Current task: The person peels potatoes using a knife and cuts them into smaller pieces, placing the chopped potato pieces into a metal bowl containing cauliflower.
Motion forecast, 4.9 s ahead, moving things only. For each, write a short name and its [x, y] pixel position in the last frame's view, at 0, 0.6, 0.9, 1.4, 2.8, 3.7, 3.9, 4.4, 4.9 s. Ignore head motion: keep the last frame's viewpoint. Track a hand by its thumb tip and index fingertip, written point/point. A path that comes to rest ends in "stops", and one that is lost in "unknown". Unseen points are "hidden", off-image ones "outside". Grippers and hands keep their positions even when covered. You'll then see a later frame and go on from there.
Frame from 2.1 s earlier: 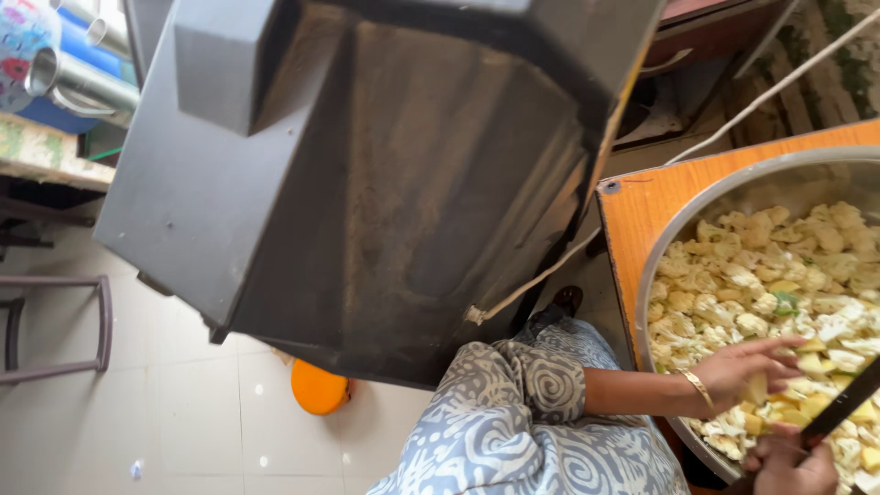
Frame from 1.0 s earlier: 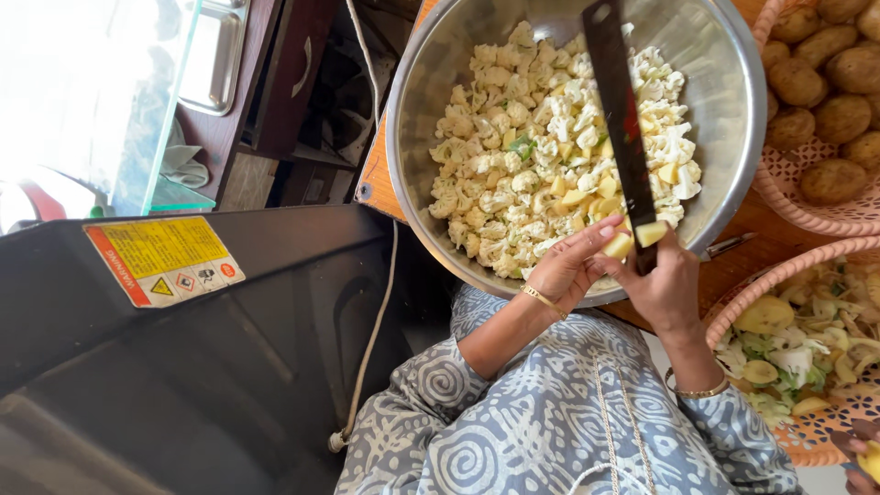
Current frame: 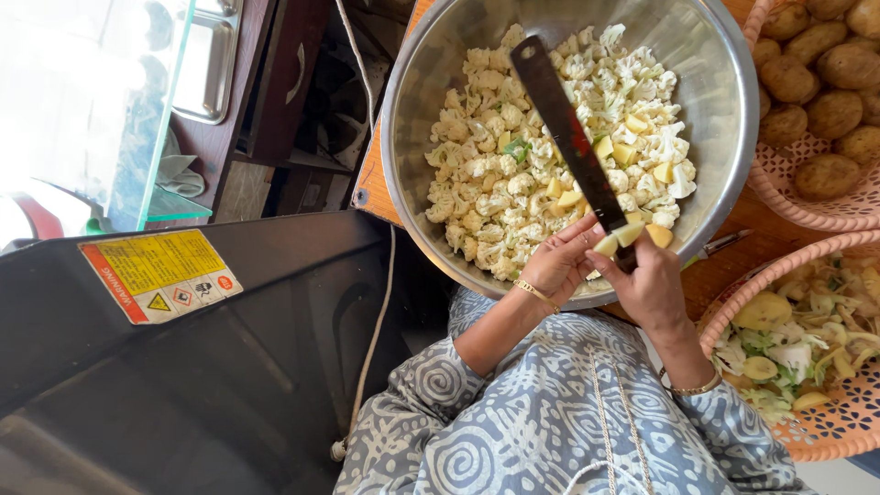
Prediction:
long dark knife with red marks: [575, 148] [695, 152] [722, 160] [669, 148] [636, 144] [650, 130] [747, 165] [657, 156] [631, 162]
peeled potato half: hidden [648, 229] [648, 229] [648, 229] [648, 229] [648, 229] [659, 241] [595, 237] [600, 267]
small cauliflower scrap: hidden hidden hidden [610, 124] [768, 339] hidden hidden hidden hidden
left hand: [596, 229]/[608, 211] [578, 186]/[581, 170] [631, 128]/[639, 115] [609, 118]/[611, 105] [544, 215]/[553, 190] [578, 253]/[579, 248] [637, 251]/[675, 220] [593, 230]/[602, 204] [621, 296]/[622, 252]
right hand: [590, 253]/[618, 231] [747, 219]/[689, 251] [761, 233]/[698, 262] [683, 228]/[689, 222] [753, 310]/[768, 302] [652, 186]/[648, 171] [740, 238]/[728, 204] [659, 274]/[654, 266] [586, 283]/[625, 252]

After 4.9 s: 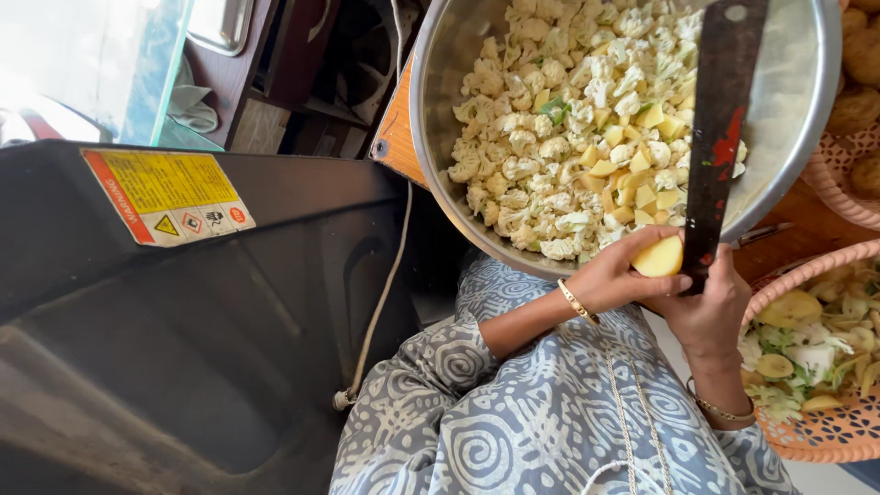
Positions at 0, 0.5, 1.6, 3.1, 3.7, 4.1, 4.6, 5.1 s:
long dark knife with red marks: [718, 144] [690, 148] [697, 123] [680, 124] [688, 113] [620, 152] [648, 149] [878, 225]
peeled potato half: [659, 256] [656, 260] [658, 233] [657, 245] [650, 239] [653, 246] hidden hidden
left hand: [680, 287]/[683, 242] [621, 207]/[681, 211] [636, 219]/[661, 209] [642, 230]/[666, 225] [634, 226]/[656, 223] [637, 223]/[648, 234] [631, 218]/[639, 179] [645, 252]/[672, 212]
right hand: [640, 271]/[689, 242] [640, 271]/[648, 266] [640, 258]/[682, 217] [632, 260]/[687, 231] [632, 254]/[687, 219] [631, 251]/[659, 239] [680, 228]/[652, 273] [871, 294]/[790, 305]

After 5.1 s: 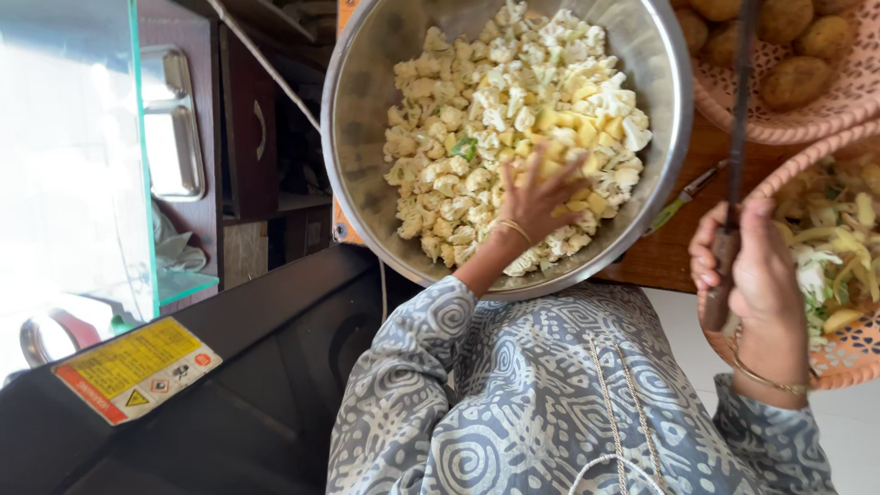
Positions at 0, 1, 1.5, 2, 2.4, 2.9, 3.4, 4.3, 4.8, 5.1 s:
long dark knife with red marks: [738, 138] outside outside outside outside outside outside outside [758, 176] [570, 175]
large round peeled potato: hidden hidden hidden hidden hidden [789, 222] [760, 191] [841, 296] [731, 298] [643, 283]
left hand: [580, 223]/[589, 178] [728, 251]/[760, 219] [699, 271]/[737, 246] [736, 251]/[754, 214] [768, 216]/[793, 156] [778, 250]/[825, 175] [742, 221]/[777, 187] [805, 328]/[865, 256] [738, 341]/[765, 269] [674, 317]/[663, 245]
right hand: [766, 200]/[708, 234] outside outside outside outside outside outside [848, 322]/outside [715, 332]/[780, 282] [633, 311]/[655, 247]

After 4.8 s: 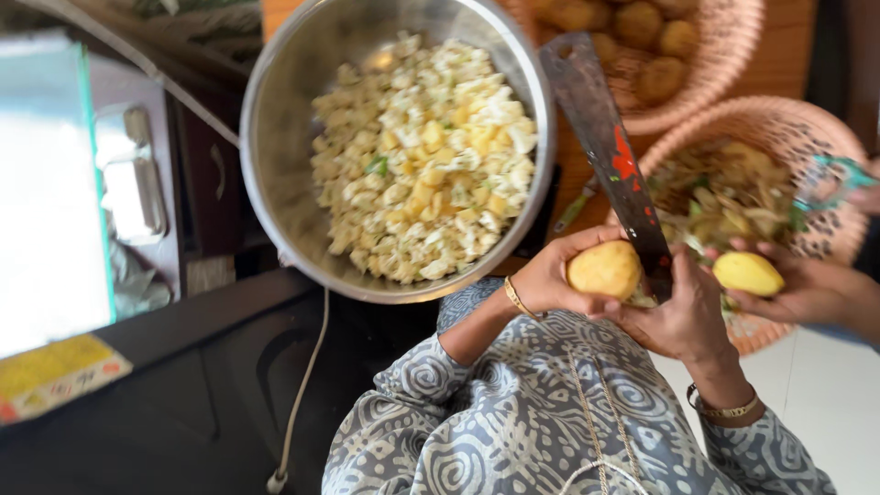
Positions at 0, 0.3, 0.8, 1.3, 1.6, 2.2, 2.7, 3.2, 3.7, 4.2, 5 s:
long dark knife with red marks: [613, 158] [456, 174] [319, 217] [364, 202] [417, 129] [380, 212] [418, 157] [397, 194] [400, 197] [406, 185] [427, 133]
large round peeled potato: [604, 269] [520, 262] [401, 245] [419, 225] [436, 233] [432, 230] [447, 223] [459, 245] [458, 251] [460, 259] [473, 253]
left hand: [609, 307]/[631, 240] [543, 288]/[536, 227] [360, 249]/[387, 229] [386, 219]/[402, 193] [420, 224]/[441, 191] [452, 234]/[425, 192] [430, 204]/[435, 181] [454, 216]/[462, 195] [451, 218]/[469, 200] [456, 216]/[472, 200] [469, 211]/[487, 204]
right hand: [600, 304]/[650, 251] [522, 291]/[539, 231] [416, 283]/[432, 280] [428, 247]/[441, 267] [450, 247]/[481, 207] [468, 261]/[470, 261] [466, 252]/[481, 236] [462, 229]/[478, 215] [460, 235]/[477, 214] [460, 233]/[480, 214] [464, 237]/[488, 203]

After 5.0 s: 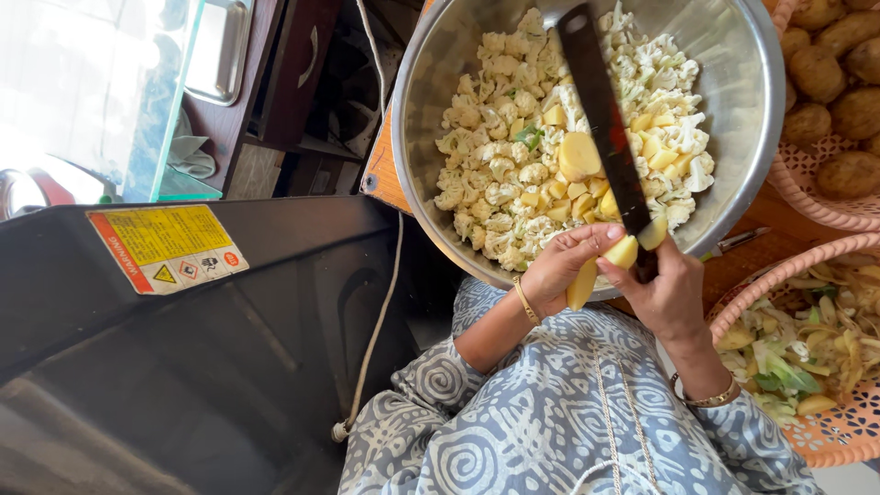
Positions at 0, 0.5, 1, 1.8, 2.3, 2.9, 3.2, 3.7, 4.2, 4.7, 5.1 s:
long dark knife with red marks: [609, 138] [608, 139] [613, 142] [650, 127] [627, 148] [662, 140] [614, 152] [676, 170] [739, 160] [741, 147] [663, 134]
large round peeled potato: [591, 275] [597, 275] [593, 282] [616, 242] [620, 236] [632, 247] [632, 250] hidden hidden hidden hidden
oval yellow peeled potato: [612, 203] [612, 203] [612, 203] [612, 203] [612, 203] [612, 203] [612, 203] [612, 203] [632, 213] [636, 192] [644, 241]
left hand: [609, 233]/[627, 233] [616, 237]/[630, 237] [616, 240]/[633, 240] [602, 233]/[615, 206] [607, 243]/[623, 218] [619, 256]/[626, 235] [614, 253]/[626, 236] [594, 218]/[617, 196] [629, 211]/[628, 174] [646, 200]/[634, 176] [636, 259]/[642, 208]
right hand: [602, 260]/[633, 233] [611, 258]/[636, 234] [612, 258]/[636, 235] [619, 257]/[640, 226] [624, 256]/[616, 256] [623, 263]/[640, 243] [623, 260]/[616, 259] [714, 227]/[672, 260] [717, 243]/[715, 246] [700, 252]/[712, 261] [630, 256]/[675, 254]

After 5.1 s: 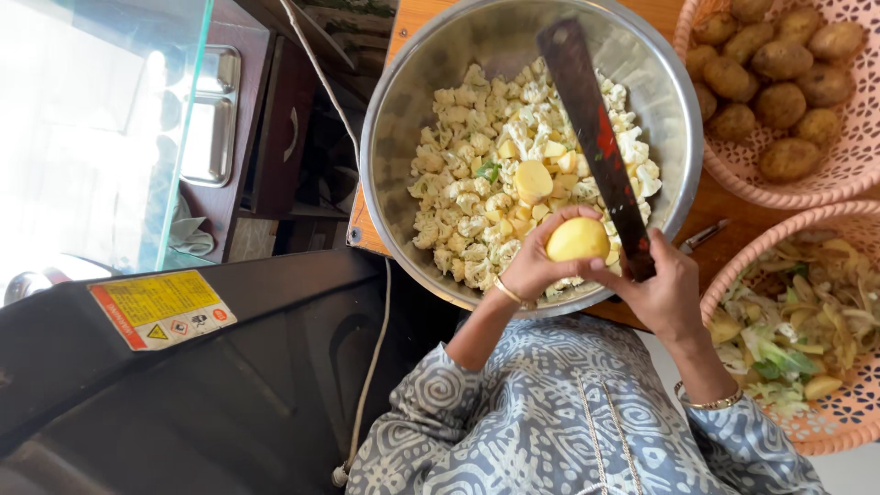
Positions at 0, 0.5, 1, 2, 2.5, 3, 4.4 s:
long dark knife with red marks: [600, 144] [510, 177] [508, 189] [501, 194] [479, 222] [539, 152] [520, 174]
oval yellow peeled potato: [577, 242] [576, 255] [560, 238] [552, 246] [534, 237] [538, 245] [552, 275]
left hand: [593, 261]/[595, 214] [603, 268]/[580, 214] [537, 234]/[550, 209] [526, 234]/[550, 207] [526, 223]/[534, 218] [546, 227]/[548, 211] [564, 244]/[572, 243]
right hand: [590, 259]/[632, 252] [568, 282]/[589, 236] [561, 270]/[566, 292] [560, 281]/[566, 269] [547, 272]/[562, 298] [566, 244]/[582, 221] [557, 261]/[577, 235]

